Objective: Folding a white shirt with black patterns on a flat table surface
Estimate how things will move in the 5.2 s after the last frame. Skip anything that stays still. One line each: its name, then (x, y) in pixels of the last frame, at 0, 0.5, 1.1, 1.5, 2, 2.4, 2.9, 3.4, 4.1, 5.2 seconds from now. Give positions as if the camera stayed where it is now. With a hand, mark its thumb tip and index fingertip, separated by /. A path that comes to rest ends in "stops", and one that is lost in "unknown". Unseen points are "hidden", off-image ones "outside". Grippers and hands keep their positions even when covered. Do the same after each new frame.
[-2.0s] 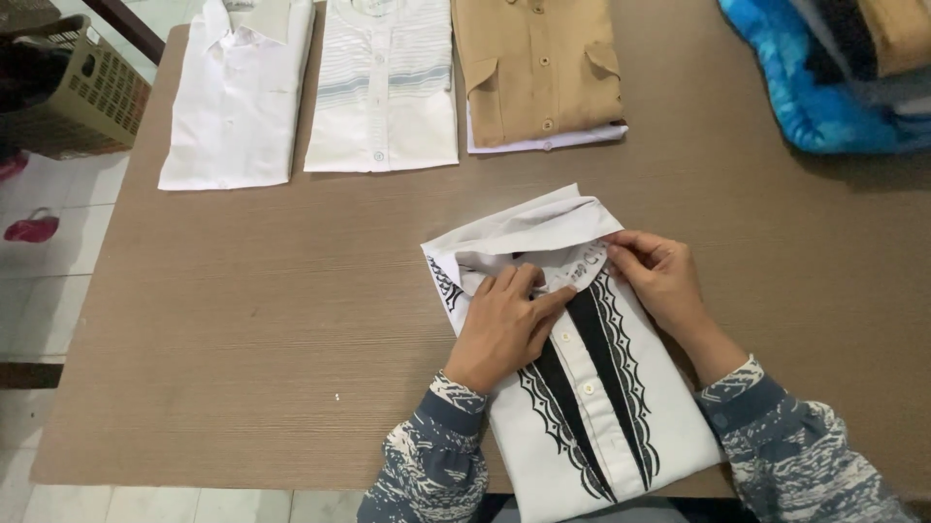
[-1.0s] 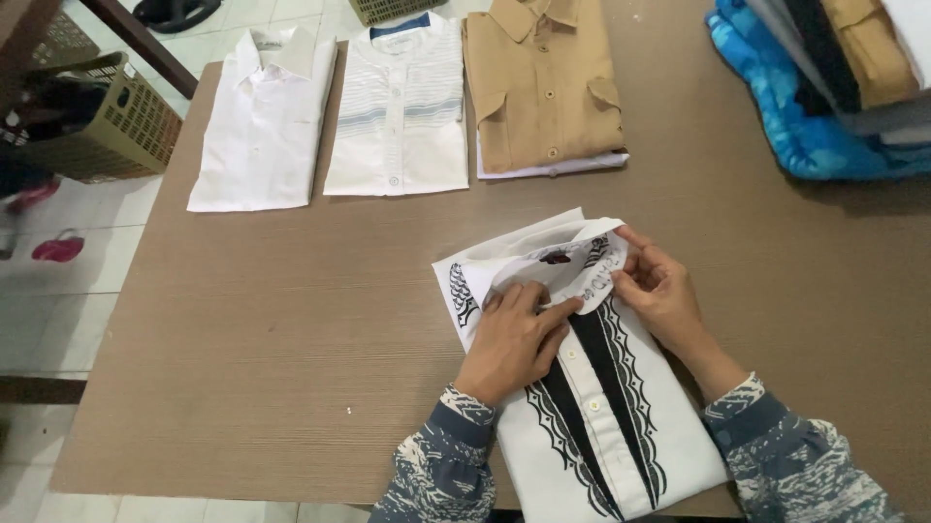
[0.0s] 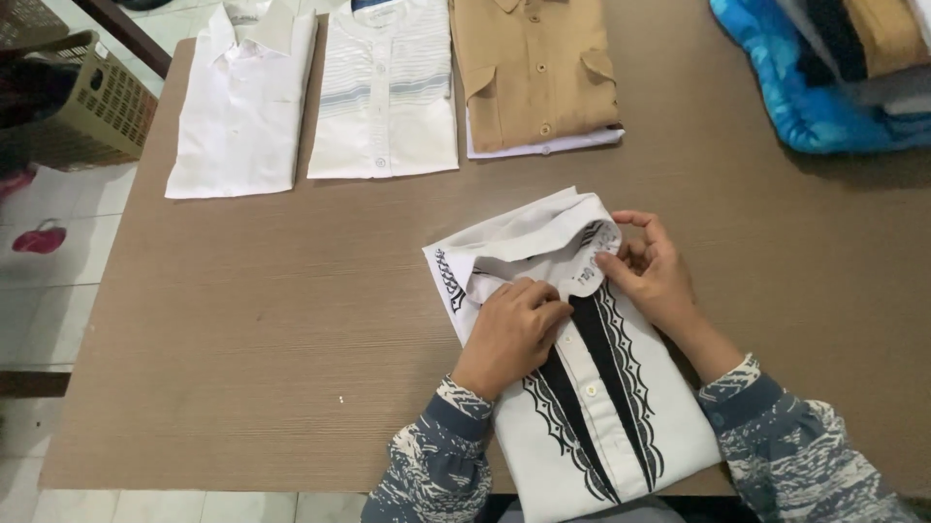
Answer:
white shirt with black patterns: (576, 356) (576, 356) (578, 350) (584, 349) (589, 356) (587, 355) (586, 356) (592, 359) (594, 363) (578, 344)
left hand: (559, 321)/(566, 314) (560, 324)/(554, 299) (571, 376)/(561, 332) (561, 384)/(569, 344) (494, 320)/(496, 316) (493, 352)/(508, 324) (457, 369)/(486, 341) (548, 380)/(515, 351) (565, 380)/(541, 353) (600, 371)/(575, 326)
right hand: (602, 263)/(614, 214) (622, 290)/(600, 221) (626, 271)/(623, 254) (626, 263)/(622, 266) (647, 254)/(619, 262) (632, 285)/(630, 294) (623, 303)/(638, 313) (590, 302)/(605, 263) (599, 284)/(605, 279) (563, 301)/(559, 299)

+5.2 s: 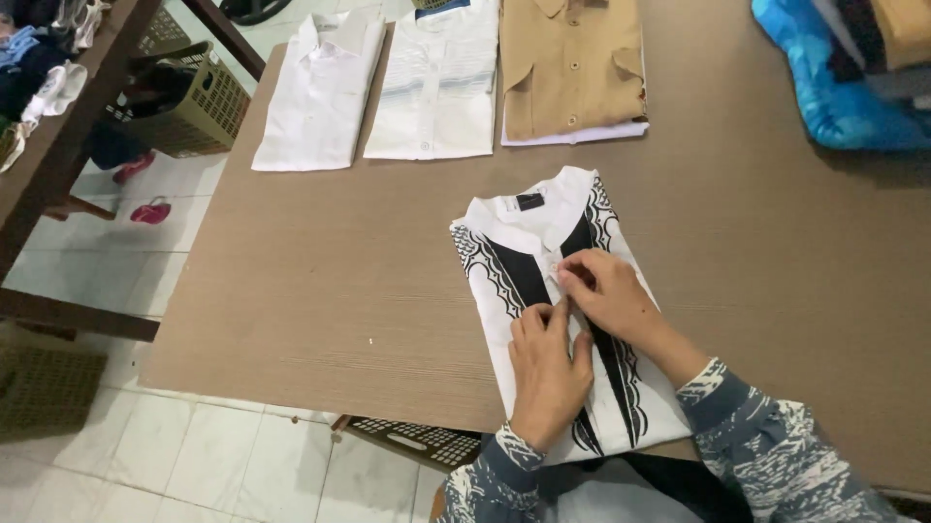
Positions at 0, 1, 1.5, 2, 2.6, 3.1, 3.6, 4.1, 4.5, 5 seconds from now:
white shirt with black patterns: (570, 312) (568, 318) (575, 315) (584, 321) (576, 316) (575, 316) (572, 325) (582, 326) (588, 323) (571, 305)
left hand: (584, 335)/(567, 295) (505, 268)/(453, 253) (491, 240)/(451, 197) (543, 229)/(549, 212) (518, 254)/(539, 243) (506, 267)/(502, 249) (481, 281)/(496, 223) (526, 295)/(517, 339) (500, 233)/(506, 237) (508, 232)/(499, 216)
right hand: (561, 274)/(560, 274) (602, 237)/(624, 211) (609, 246)/(617, 222) (612, 244)/(615, 224) (611, 248)/(613, 227) (617, 245)/(619, 240) (599, 265)/(593, 248) (613, 262)/(593, 246) (583, 175)/(580, 150) (597, 220)/(573, 219)

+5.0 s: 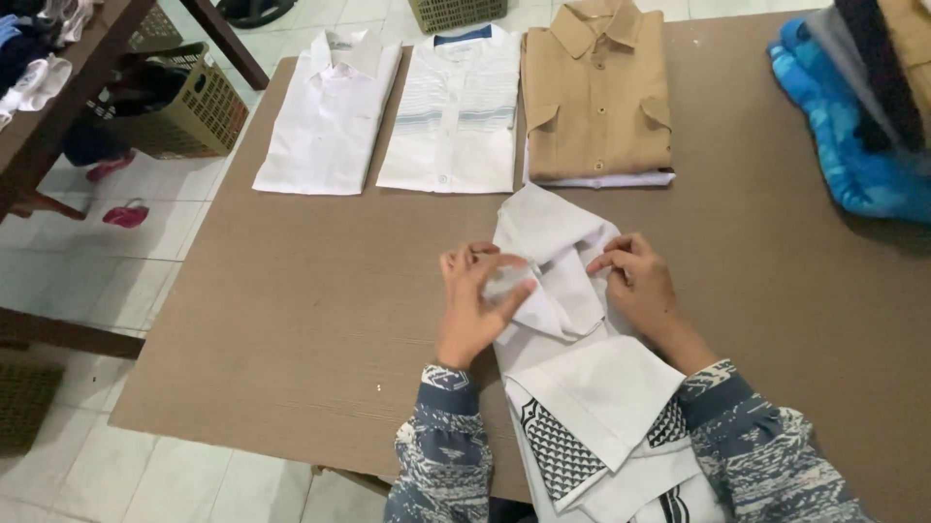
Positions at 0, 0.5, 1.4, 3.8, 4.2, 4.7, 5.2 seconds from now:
white shirt with black patterns: (594, 363) (583, 360) (584, 359) (698, 369) (651, 355) (654, 355) (653, 348)
left hand: (534, 287)/(524, 267) (433, 257)/(431, 252) (431, 258)/(416, 248) (451, 492)/(459, 461) (424, 384)/(410, 348) (393, 385)/(394, 381) (456, 413)/(448, 411)
right hand: (617, 271)/(593, 269) (611, 269)/(590, 264) (570, 286)/(575, 274) unknown

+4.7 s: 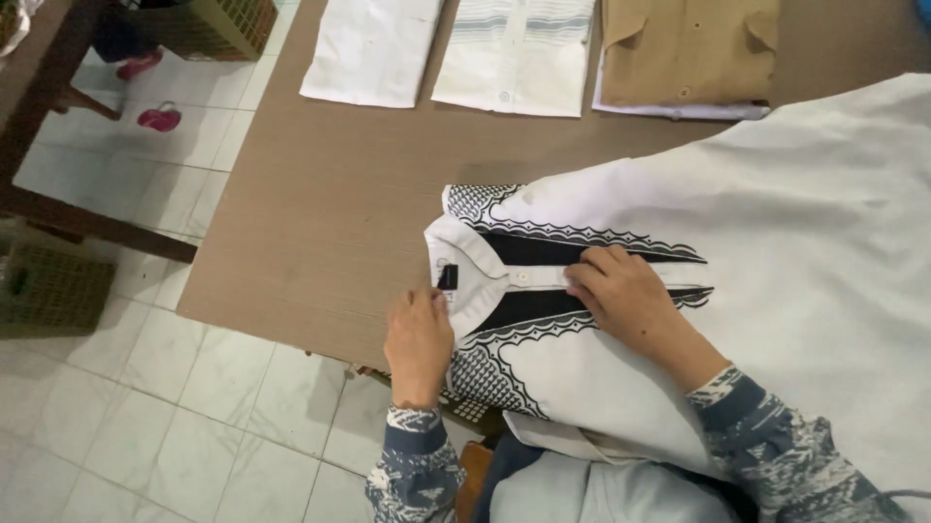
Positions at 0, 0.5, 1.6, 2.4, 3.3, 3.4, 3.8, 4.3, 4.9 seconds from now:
white shirt with black patterns: (713, 291) (717, 282) (818, 309) (825, 305) (840, 304) (839, 302) (856, 312) (846, 320) (857, 321)
left hand: (440, 298)/(439, 296) (504, 329)/(496, 326) (567, 312)/(578, 271) (564, 318)/(579, 321) (576, 350)/(591, 318) (585, 346)/(593, 312) (603, 300)/(617, 307) (593, 301)/(596, 299) (673, 385)/(667, 389)
right hand: (576, 288)/(573, 275) (630, 267)/(627, 275) (651, 264)/(628, 301) (728, 289)/(667, 325) (736, 410)/(724, 405) (723, 414)/(695, 399) (727, 436)/(693, 439) (752, 390)/(705, 373) (754, 426)/(731, 423)

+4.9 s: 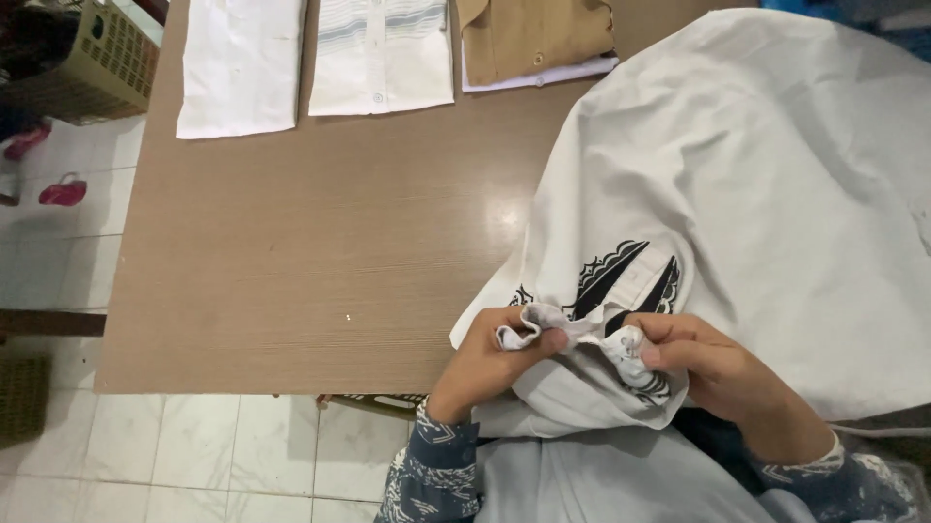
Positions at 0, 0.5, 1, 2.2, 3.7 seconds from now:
white shirt with black patterns: (706, 240) (704, 235) (703, 234) (735, 234) (720, 238)
left hand: (567, 338)/(566, 342) (551, 348)/(535, 360) (553, 354)/(524, 370) (547, 319)/(534, 303) (356, 252)/(364, 240)
right hand: (644, 357)/(629, 358) (655, 377)/(629, 365) (662, 384)/(621, 368) (671, 251)/(624, 257) (630, 306)/(603, 275)

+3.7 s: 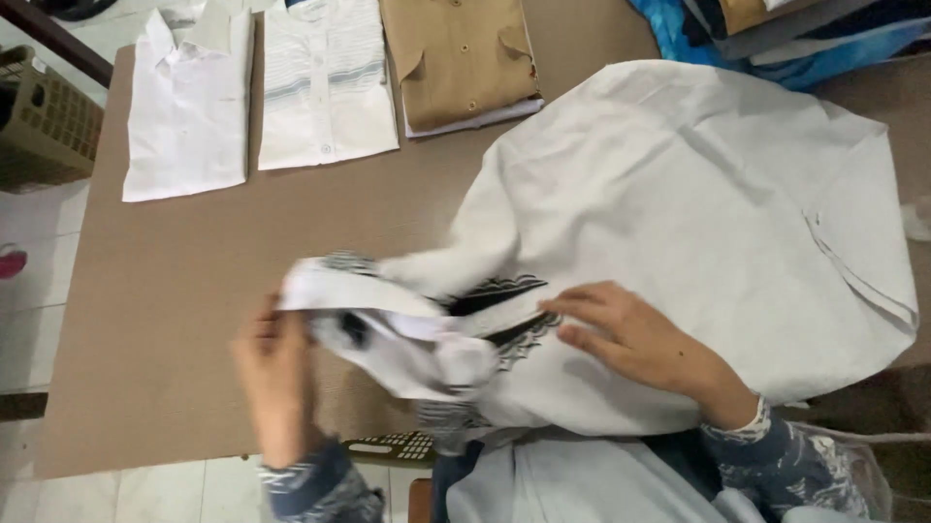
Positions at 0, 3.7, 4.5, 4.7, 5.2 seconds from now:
white shirt with black patterns: (640, 261) (521, 294) (485, 299) (488, 299) (507, 295)
left hand: (305, 308)/(313, 294) (295, 319)/(284, 296) (260, 350)/(274, 353) (287, 343)/(295, 380) (297, 325)/(292, 348)

